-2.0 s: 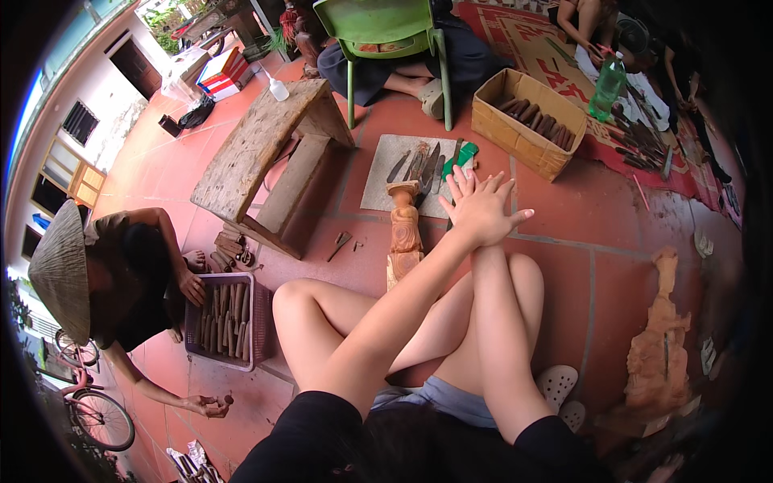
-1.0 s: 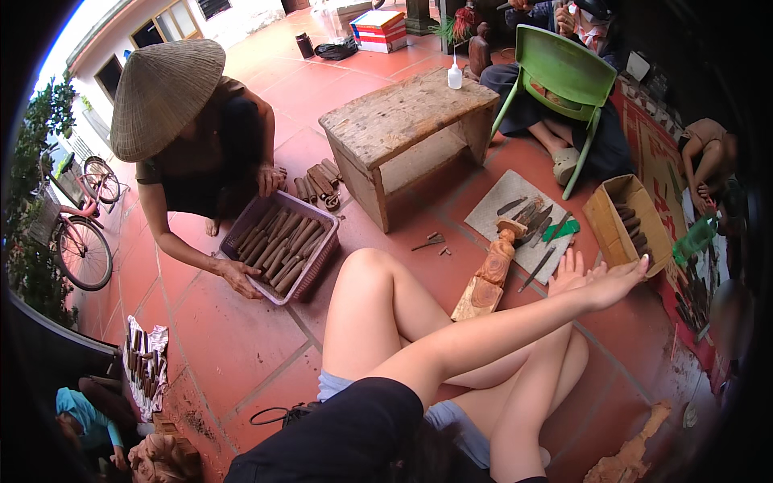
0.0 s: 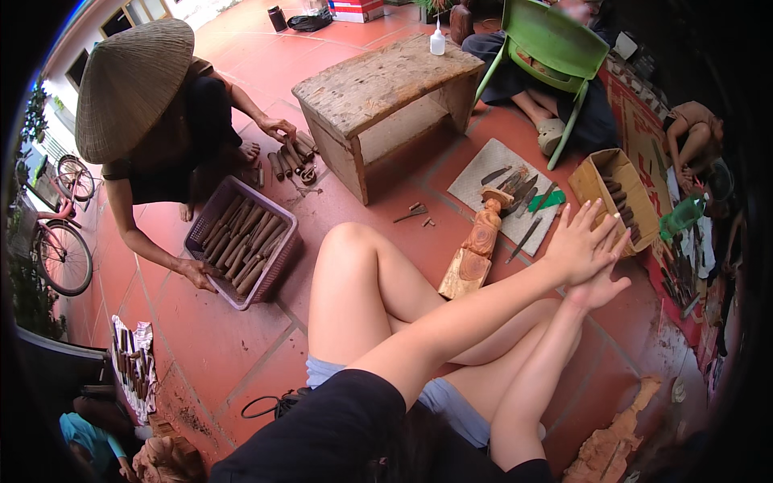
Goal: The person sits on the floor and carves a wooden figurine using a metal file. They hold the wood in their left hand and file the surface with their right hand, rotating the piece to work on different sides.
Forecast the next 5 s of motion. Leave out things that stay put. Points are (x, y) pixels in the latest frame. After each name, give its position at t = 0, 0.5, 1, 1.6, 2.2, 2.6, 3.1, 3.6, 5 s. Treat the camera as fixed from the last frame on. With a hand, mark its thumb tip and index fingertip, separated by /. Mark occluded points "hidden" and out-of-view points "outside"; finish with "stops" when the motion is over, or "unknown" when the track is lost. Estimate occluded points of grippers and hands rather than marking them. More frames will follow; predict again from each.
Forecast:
carved wooden figurine: (477, 244) (477, 244) (477, 244) (479, 243) (478, 243) (475, 245) (484, 240) (487, 227) (446, 239)
long flat metal file: (524, 239) (524, 239) (524, 239) (524, 239) (522, 232) (566, 210) (629, 233) (606, 214) (519, 255)
left hand: (612, 254)/(599, 212) (603, 294)/(613, 234) (454, 242)/(439, 233) (464, 250)/(455, 241) (467, 252)/(461, 246) (472, 242)/(458, 235) (487, 234)/(483, 232) (485, 257)/(478, 222) (452, 270)/(454, 237)
right hand: (631, 280)/(628, 228) (618, 258)/(588, 215) (535, 215)/(560, 220) (520, 235)/(537, 232) (517, 237)/(536, 237) (553, 212)/(567, 201) (604, 247)/(592, 236) (579, 234)/(582, 235) (478, 245)/(481, 250)

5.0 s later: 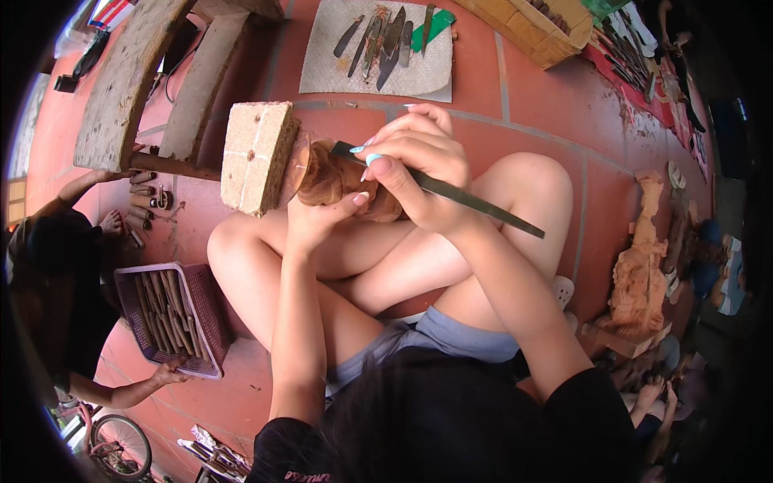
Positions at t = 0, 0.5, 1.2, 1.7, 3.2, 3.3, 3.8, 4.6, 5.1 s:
carved wooden figurine: (320, 175) (310, 175) (312, 174) hidden hidden hidden hidden (369, 158) (360, 141)
long flat metal file: (437, 188) (465, 183) (548, 197) (651, 383) hidden hidden hidden (666, 178) (620, 124)
black smartphone: hidden hidden hidden (562, 395) (535, 332) (546, 317) (560, 308) stops
left hand: (359, 198)/(336, 152) (353, 197)/(325, 147) (322, 183)/(301, 145) unknown
right hand: (362, 168)/(373, 165) (376, 157)/(386, 178) (427, 130)/(424, 135) (630, 326)/(604, 325) (539, 318)/(542, 316) (552, 306)/(553, 306) (592, 298)/(592, 296) (646, 133)/(567, 110) (544, 91)/(515, 88)

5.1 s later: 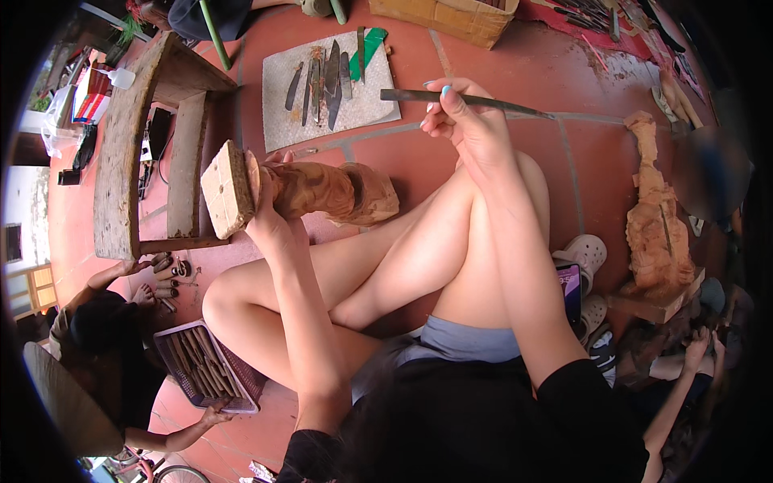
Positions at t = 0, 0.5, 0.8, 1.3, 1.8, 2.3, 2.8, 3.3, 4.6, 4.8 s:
carved wooden figurine: (308, 191) (319, 209) (310, 233) (309, 236) (313, 236) (316, 231) (317, 233) (319, 230) (326, 225) (327, 223)
long flat metal file: (469, 100) (403, 139) (369, 176) (386, 202) (393, 211) (399, 186) (401, 178) (375, 178) (360, 172) (371, 166)
left hand: (262, 172)/(254, 156) (273, 235)/(271, 199) (280, 248)/(276, 217) (304, 249)/(277, 227) (307, 259)/(281, 231) (303, 256)/(280, 232) (299, 256)/(279, 233) (296, 253)/(276, 229) stops
right hand: (449, 84)/(426, 91) (364, 135)/(354, 145) (320, 192)/(324, 198) (315, 219)/(324, 211) (312, 210)/(337, 219) (325, 196)/(332, 210) (333, 193)/(337, 216) (333, 178)/(333, 204) (334, 157)/(331, 186) (345, 152)/(345, 178)

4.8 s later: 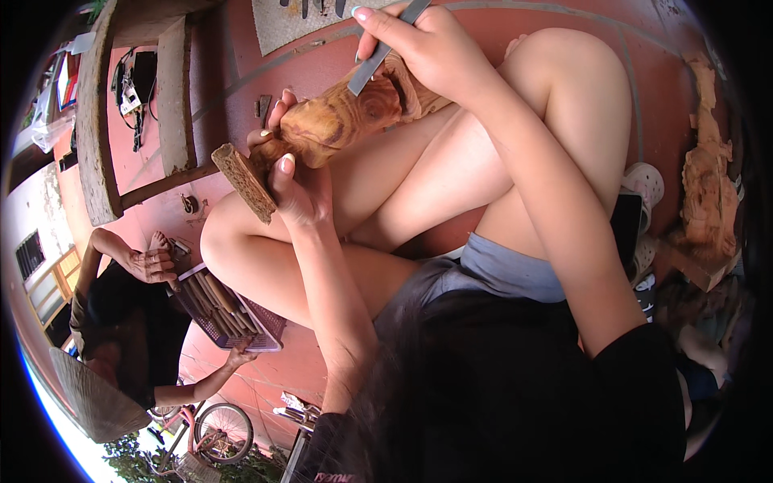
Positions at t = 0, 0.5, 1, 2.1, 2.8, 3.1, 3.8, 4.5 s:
carved wooden figurine: (336, 121) (321, 115) (309, 126) (325, 103) (337, 84) (335, 84) (339, 79) (343, 101)
long flat metal file: (393, 39) (432, 19) (436, 62) (475, 32) (441, 20) (448, 43) (482, 60) (480, 72)
left hand: (292, 160)/(264, 134) (322, 149)/(266, 120) (335, 147)/(278, 111) (303, 120)/(276, 96) (294, 91)/(290, 73) (333, 93)/(294, 65) (348, 90)/(306, 60) (283, 116)/(318, 77)
right hand: (351, 21)/(357, 59) (322, 39)/(347, 57) (300, 140)/(321, 107) (346, 62)/(364, 61) (343, 28)/(347, 44) (343, 39)/(352, 46) (371, 56)/(383, 62) (361, 81)/(376, 91)

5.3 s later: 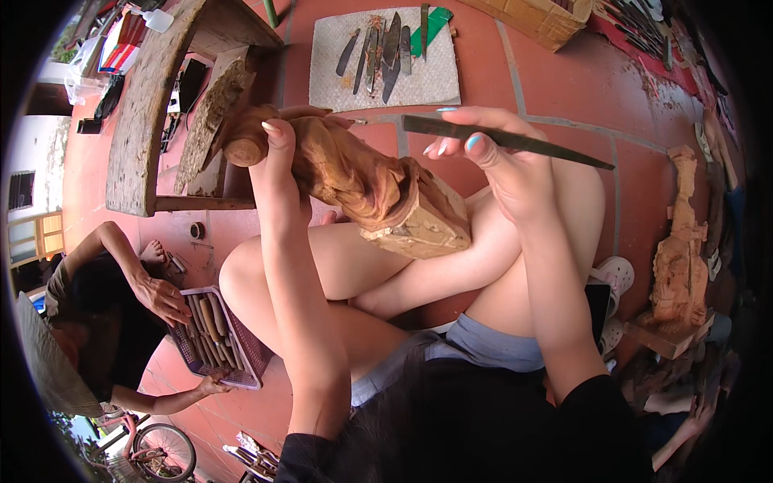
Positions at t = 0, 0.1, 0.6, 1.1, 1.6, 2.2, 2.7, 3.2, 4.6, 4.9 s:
carved wooden figurine: (348, 175) (366, 188) (453, 226) (470, 231) (469, 226) (465, 225) (466, 224) (464, 226) (485, 234) (492, 238)
long flat metal file: (507, 140) (515, 142) (589, 175) (597, 191) (602, 181) (608, 184) (611, 191) (611, 194) (603, 194) (615, 188)
left hand: (262, 124)/(319, 114) (290, 111)/(345, 116) (483, 159)/(467, 165) (506, 173)/(488, 170) (480, 135)/(481, 164) (477, 138)/(483, 167) (482, 133)/(486, 166) (478, 133)/(484, 163) (533, 165)/(503, 171) (542, 170)/(505, 174)
right hand: (471, 142)/(441, 119) (493, 143)/(460, 119) (523, 191)/(526, 188) (530, 199)/(535, 194) (534, 188)/(539, 189) (539, 185)/(543, 188) (541, 193)/(546, 192) (544, 188)/(548, 186) (553, 195)/(552, 196) (554, 196)/(555, 195)

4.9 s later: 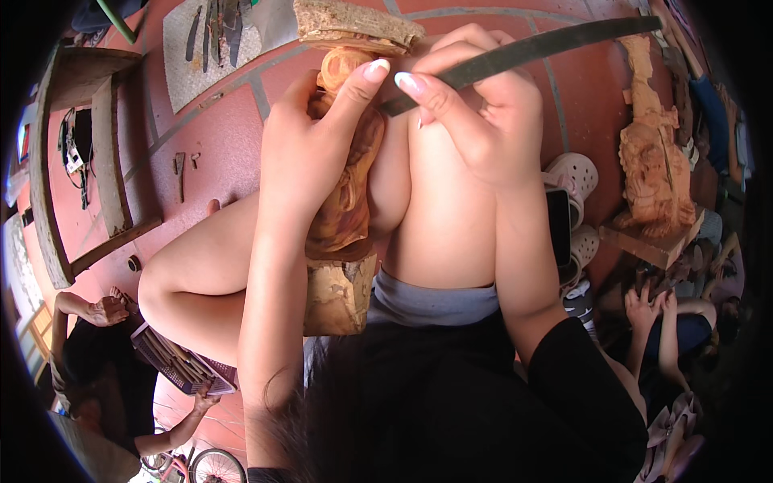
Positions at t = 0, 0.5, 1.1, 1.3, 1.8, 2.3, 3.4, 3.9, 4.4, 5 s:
carved wooden figurine: (347, 181) (350, 182) (334, 179) (327, 181) (340, 192) (343, 194) (325, 185) (326, 185) (319, 183) (327, 194)
long flat metal file: (513, 56) (514, 54) (507, 71) (487, 103) (488, 102) (491, 90) (482, 111) (500, 104) (470, 189) (430, 238)
left hand: (380, 67)/(352, 92) (393, 68)/(350, 90) (350, 58)/(350, 84) (337, 54)/(346, 86) (369, 57)/(348, 89) (380, 62)/(344, 90) (322, 50)/(340, 85) (316, 51)/(342, 85) (285, 58)/(334, 84) (311, 53)/(330, 91)
right hand: (406, 96)/(411, 94) (414, 91)/(419, 94) (407, 97)/(407, 100) (378, 134)/(386, 134) (385, 126)/(389, 126) (391, 113)/(394, 119) (366, 144)/(368, 135) (388, 120)/(392, 116) (357, 190)/(372, 173) (358, 187)/(361, 182)

